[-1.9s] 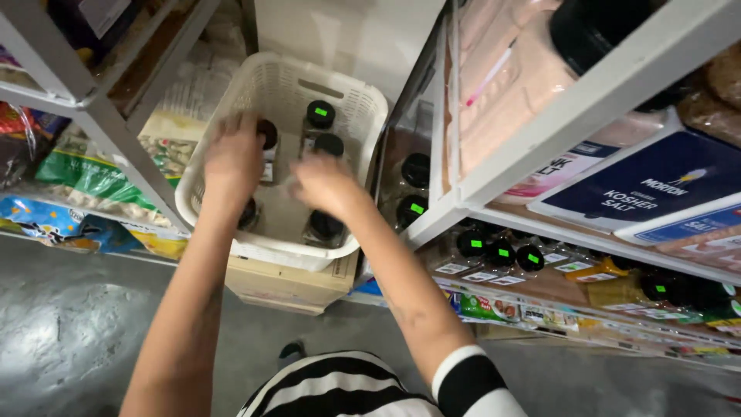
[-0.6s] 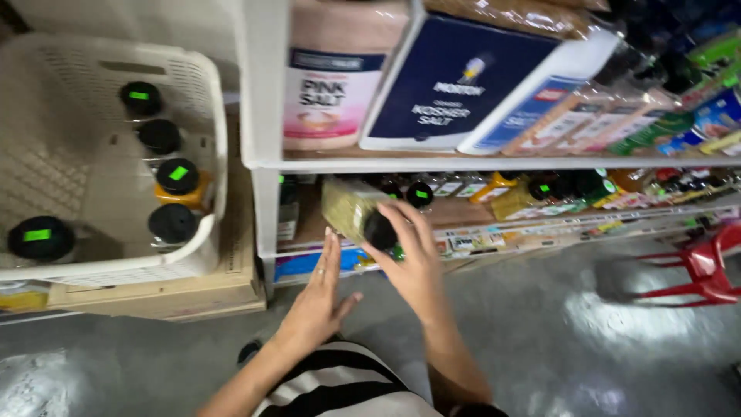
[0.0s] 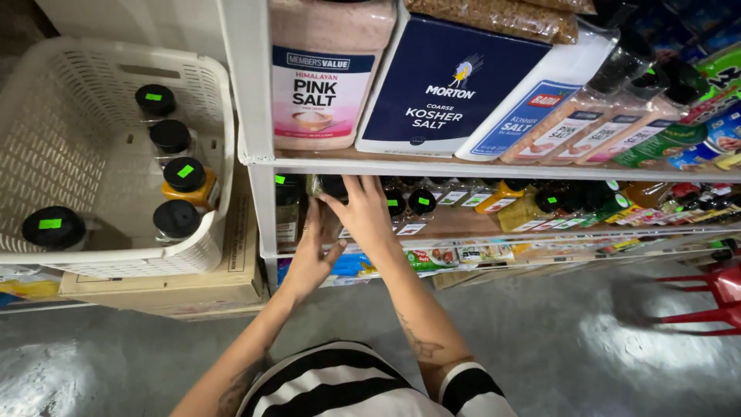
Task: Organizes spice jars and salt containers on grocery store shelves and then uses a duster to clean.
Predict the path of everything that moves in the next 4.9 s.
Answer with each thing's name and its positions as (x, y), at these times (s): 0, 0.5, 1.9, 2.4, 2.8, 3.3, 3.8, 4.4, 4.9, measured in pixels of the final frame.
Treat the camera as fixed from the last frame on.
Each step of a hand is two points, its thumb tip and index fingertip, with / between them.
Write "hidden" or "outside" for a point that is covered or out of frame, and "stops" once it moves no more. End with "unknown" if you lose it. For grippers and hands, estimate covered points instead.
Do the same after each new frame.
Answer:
yellow spice jar: (189, 184) (189, 184) (189, 184) (165, 165) (159, 181) (381, 277) (512, 247) (513, 220) (509, 220)
left hand: (344, 243)/(309, 198) (342, 240)/(310, 201) (171, 193)/(172, 209) (148, 185)/(122, 149) (183, 220)/(135, 144) (376, 308)/(365, 247) (518, 267)/(510, 225) (513, 239)/(499, 208) (498, 239)/(490, 220)
right hand: (322, 196)/(342, 162) (311, 187)/(331, 167) (203, 217)/(177, 196) (151, 171)/(163, 137) (118, 165)/(159, 128) (391, 301)/(422, 240) (499, 264)/(536, 243) (511, 240)/(538, 225) (517, 240)/(526, 237)

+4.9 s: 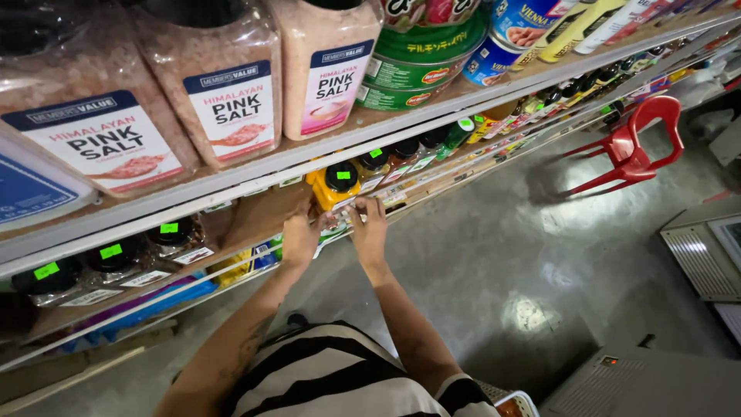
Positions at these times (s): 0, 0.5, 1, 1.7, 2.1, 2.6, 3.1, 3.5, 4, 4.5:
parsley jar with plain black lid: outside outside outside outside outside outside outside outside outside (198, 333)
left hand: (327, 214)/(313, 194) (326, 210)/(312, 191) (326, 209)/(312, 186) (328, 210)/(311, 188) (261, 254)/(262, 265) outside outside outside outside (182, 384)/(134, 312)
right hand: (348, 208)/(357, 202) (350, 202)/(356, 199) (349, 201)/(356, 199) (349, 203)/(357, 202) (275, 273)/(273, 264) outside outside unknown

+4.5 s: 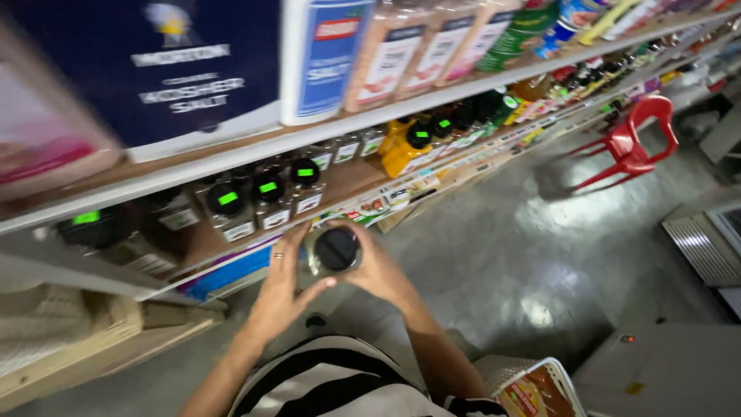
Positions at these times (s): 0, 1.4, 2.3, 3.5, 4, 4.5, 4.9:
parsley jar with plain black lid: (333, 250) (372, 151) stops
rosemary jar with green sticker: hidden hidden hidden outside outside (98, 261) (87, 240)
left hand: (333, 282)/(300, 225) (379, 196)/(359, 165) (318, 228)/(318, 213) outside outside (122, 302)/(89, 291) (186, 294)/(131, 262)
right hand: (327, 279)/(337, 219) (384, 196)/(393, 171) (324, 231)/(323, 228) outside outside (166, 280)/(142, 194) (143, 255)/(119, 181)

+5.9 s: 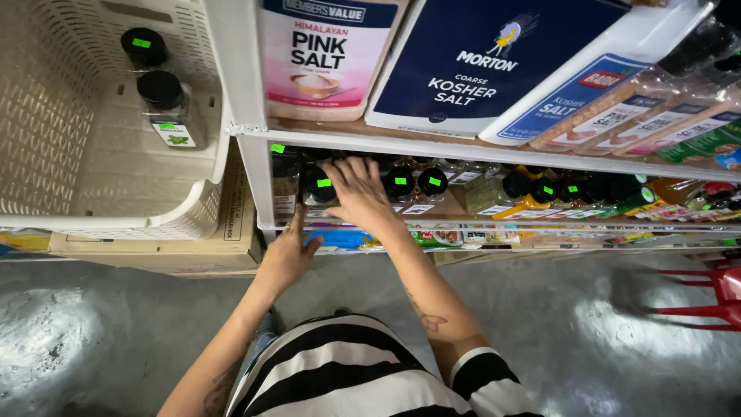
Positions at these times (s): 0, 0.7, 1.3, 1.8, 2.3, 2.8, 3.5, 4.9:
leaf-label herb jar with plain black lid: (168, 109) (168, 109) (168, 109) (168, 109) (168, 109) (168, 109) (168, 109) (182, 261)
left hand: (323, 240)/(299, 204) (317, 206)/(327, 175) (339, 201)/(352, 168) (353, 203)/(364, 176) (350, 203)/(364, 174) (315, 211)/(329, 179) (300, 242)/(311, 227) (150, 295)/(150, 212)
right hand: (326, 215)/(328, 163) (367, 207)/(362, 165) (409, 201)/(444, 172) (393, 215)/(444, 194) (392, 213)/(441, 191) (395, 222)/(444, 197) (376, 241)/(382, 232) (205, 320)/(206, 241)

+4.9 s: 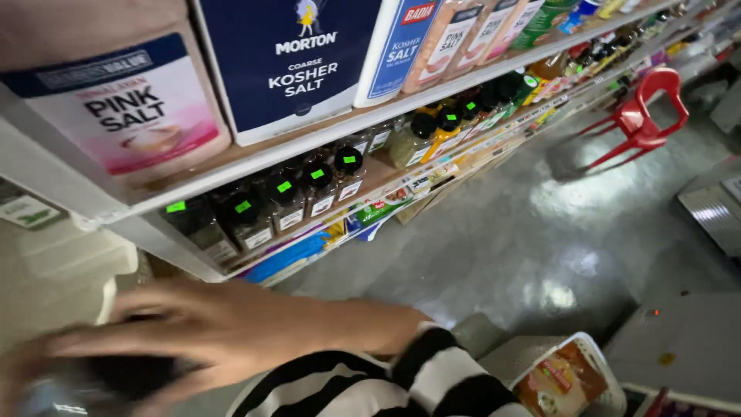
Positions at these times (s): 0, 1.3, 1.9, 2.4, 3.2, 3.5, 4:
leaf-label herb jar with plain black lid: (110, 376) (357, 179) (358, 180) (358, 183) (364, 173) stops
basil jar with green sticker: (23, 208) (23, 208) (23, 208) (23, 208) (23, 208) (23, 208) (9, 199)
left hand: outside/(56, 348) (343, 194)/(334, 163) (347, 194)/(338, 162) (309, 221)/(293, 180) (250, 267)/(238, 274) outside (30, 191)/outside
right hand: (162, 415)/(109, 348) (364, 199)/(361, 161) (361, 199)/(364, 165) (364, 204)/(365, 168) (329, 267)/(320, 269) (57, 373)/(14, 355) (52, 364)/(57, 339)

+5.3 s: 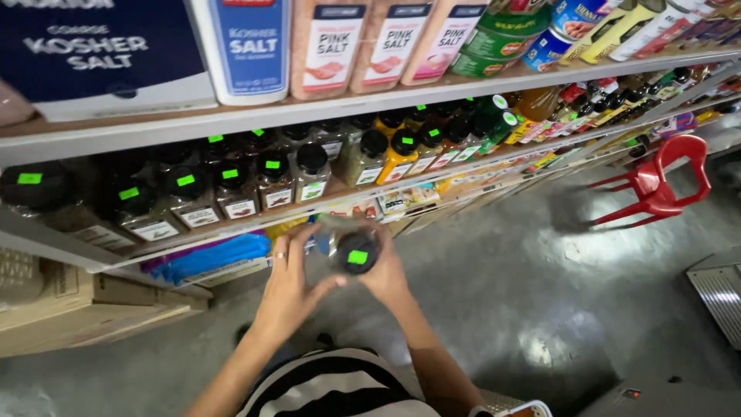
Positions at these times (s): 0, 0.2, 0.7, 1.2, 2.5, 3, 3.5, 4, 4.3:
basil jar with green sticker: (351, 247) (364, 216) (363, 198) (358, 200) (355, 159) (353, 153) (353, 152) (342, 157) (338, 161)
left hand: (350, 287)/(320, 229) (348, 256)/(333, 214) (355, 237)/(340, 197) (352, 232)/(333, 203) (302, 178)/(311, 156) (298, 178)/(309, 156) stops
right hand: (345, 264)/(365, 223) (365, 231)/(380, 194) (364, 211)/(380, 178) (357, 221)/(373, 186) (358, 185)/(369, 131) (356, 170)/(376, 114) (358, 170)/(369, 117) (348, 176)/(351, 124) (343, 181)/(343, 128)

